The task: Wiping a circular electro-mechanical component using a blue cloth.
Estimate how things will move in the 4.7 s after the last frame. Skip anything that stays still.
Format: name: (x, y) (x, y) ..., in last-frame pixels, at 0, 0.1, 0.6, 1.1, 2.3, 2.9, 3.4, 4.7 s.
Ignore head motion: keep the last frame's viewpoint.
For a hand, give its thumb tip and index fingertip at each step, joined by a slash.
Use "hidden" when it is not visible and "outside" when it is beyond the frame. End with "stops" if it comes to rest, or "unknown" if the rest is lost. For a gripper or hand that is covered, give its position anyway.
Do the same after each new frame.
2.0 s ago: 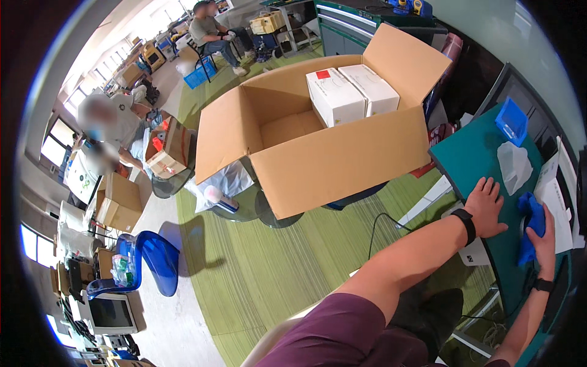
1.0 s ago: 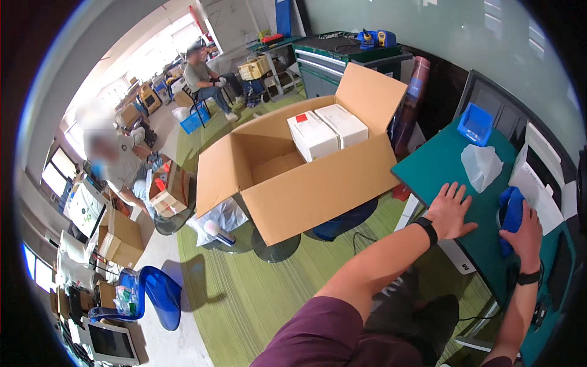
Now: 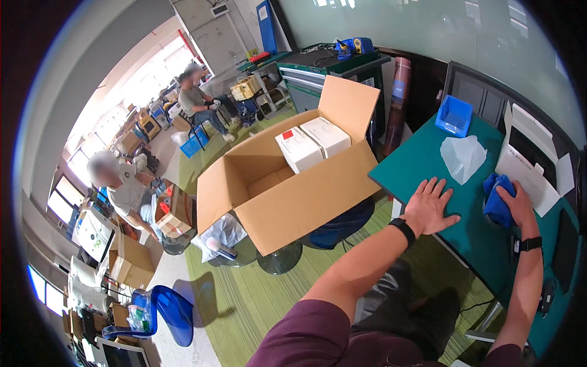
blue cloth: (497, 200) (499, 203) (500, 215) (492, 210) (501, 203) (491, 203) (483, 201) (501, 206)
round silver and black lidar sensor: hidden (493, 195) (494, 197) hidden (492, 207) (492, 196) hidden hidden
right hand: (500, 190)/(509, 183) (501, 198)/(512, 182) (496, 224)/(511, 188) (487, 197)/(500, 180) (504, 187)/(506, 186) (486, 209)/(500, 180) (484, 197)/(483, 188) (474, 197)/(489, 177)

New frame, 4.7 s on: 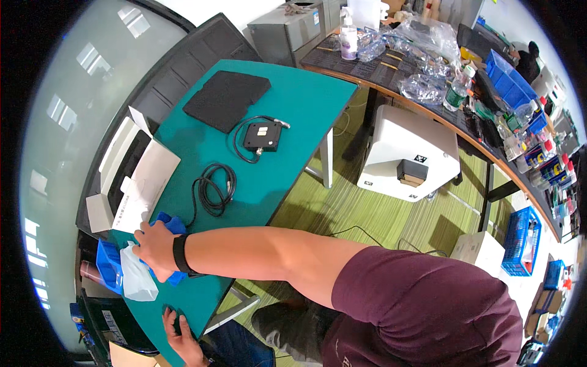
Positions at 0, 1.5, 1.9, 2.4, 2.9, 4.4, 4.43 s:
blue cloth: (171, 229) (180, 218) (198, 205) (200, 203) (177, 220) (182, 227) (182, 226)
round silver and black lidar sensor: hidden (169, 220) (173, 206) (175, 206) (172, 227) (174, 233) (175, 233)
left hand: (181, 319)/(177, 313) (194, 310)/(185, 309) (273, 324)/(259, 320) (279, 320)/(275, 319) (290, 324)/(287, 324) (277, 309)/(275, 311) (278, 310)/(275, 312)
right hand: (165, 274)/(145, 251) (191, 229)/(161, 188) (193, 209)/(179, 181) (195, 202)/(184, 181) (185, 226)/(154, 211) (150, 228)/(155, 219) (151, 228)/(155, 220)

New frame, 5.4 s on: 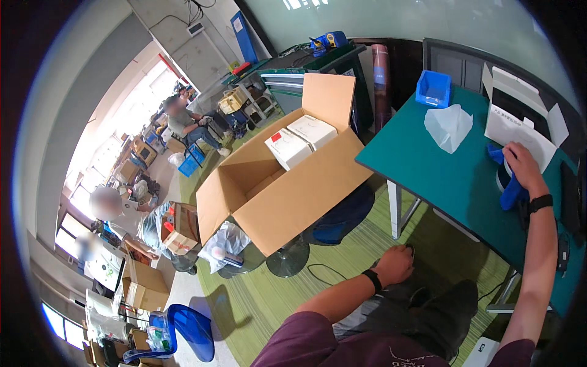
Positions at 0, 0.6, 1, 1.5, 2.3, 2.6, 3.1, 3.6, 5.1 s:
blue cloth: (507, 181) (514, 191) (511, 189) (517, 190) (506, 186) (505, 188) (518, 201) (527, 150) (505, 166)
round silver and black lidar sensor: (504, 177) (504, 178) (505, 179) (507, 176) (501, 175) (501, 176) (510, 173) (508, 165) (508, 181)
left hand: (410, 271)/(407, 263) (506, 162)/(496, 158) (511, 88)/(507, 89) (515, 137)/(512, 138) (504, 135)/(504, 143) (500, 126)/(497, 139) (509, 149)/(506, 151) (513, 150)/(509, 148) (506, 137)/(503, 142)
right hand: (507, 151)/(509, 152) (510, 150)/(511, 153) (508, 153)/(510, 156) (512, 150)/(513, 159) (501, 168)/(501, 151) (497, 168)/(497, 159) (523, 157)/(528, 172) (538, 139)/(543, 135) (502, 167)/(510, 145)

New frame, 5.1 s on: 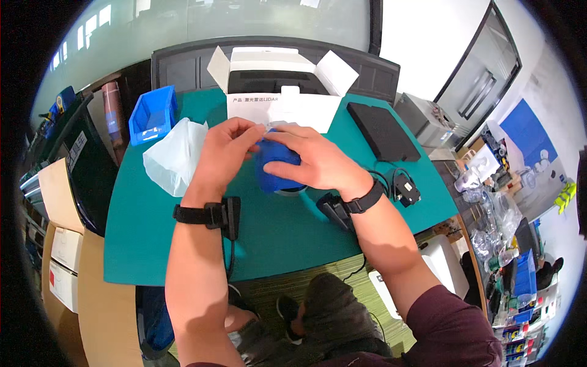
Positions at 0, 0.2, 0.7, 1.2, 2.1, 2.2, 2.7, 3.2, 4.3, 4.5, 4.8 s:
blue cloth: (275, 165) (267, 164) (257, 153) (264, 151) (266, 155) (261, 156) (263, 144) (270, 145) stops
thin white plastic bag: (174, 156) (174, 156) (174, 156) (174, 156) (174, 156) (174, 156) (174, 156) (174, 156) (181, 167) (159, 177) (164, 179)
left hand: (263, 128)/(261, 134) (258, 121)/(257, 128) (254, 116)/(251, 125) (249, 118)/(248, 126) (255, 128)/(254, 135) (260, 132)/(258, 138) (222, 126)/(221, 129) (161, 170)/(160, 145) (154, 165)/(152, 144) (131, 159)/(125, 148) (149, 175)/(136, 162)
right hand: (272, 168)/(272, 134) (272, 182)/(268, 141) (266, 163)/(261, 142) (261, 158)/(268, 139) (271, 177)/(280, 133) (270, 173)/(278, 134) (258, 156)/(270, 139) (259, 152)/(262, 142) (248, 153)/(260, 138) (244, 154)/(260, 139) (245, 157)/(264, 137)

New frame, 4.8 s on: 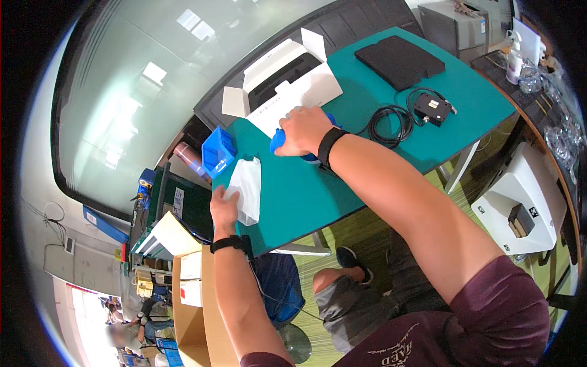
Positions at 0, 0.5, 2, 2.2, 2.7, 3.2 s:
blue cloth: (279, 140) (307, 144) stops
thin white plastic bag: (245, 189) (220, 186) (288, 268) (274, 271) (289, 279) (304, 282)
left hand: (232, 192)/(221, 188) (197, 193)/(192, 188) (268, 274)/(260, 263) (249, 274)/(249, 274) (252, 281)/(249, 273) (277, 279)/(277, 273)
right hand: (279, 150)/(290, 127) (268, 112)/(276, 101) (300, 264)/(288, 257) (304, 258)/(294, 250) (313, 244)/(311, 239) (305, 252)/(316, 247)

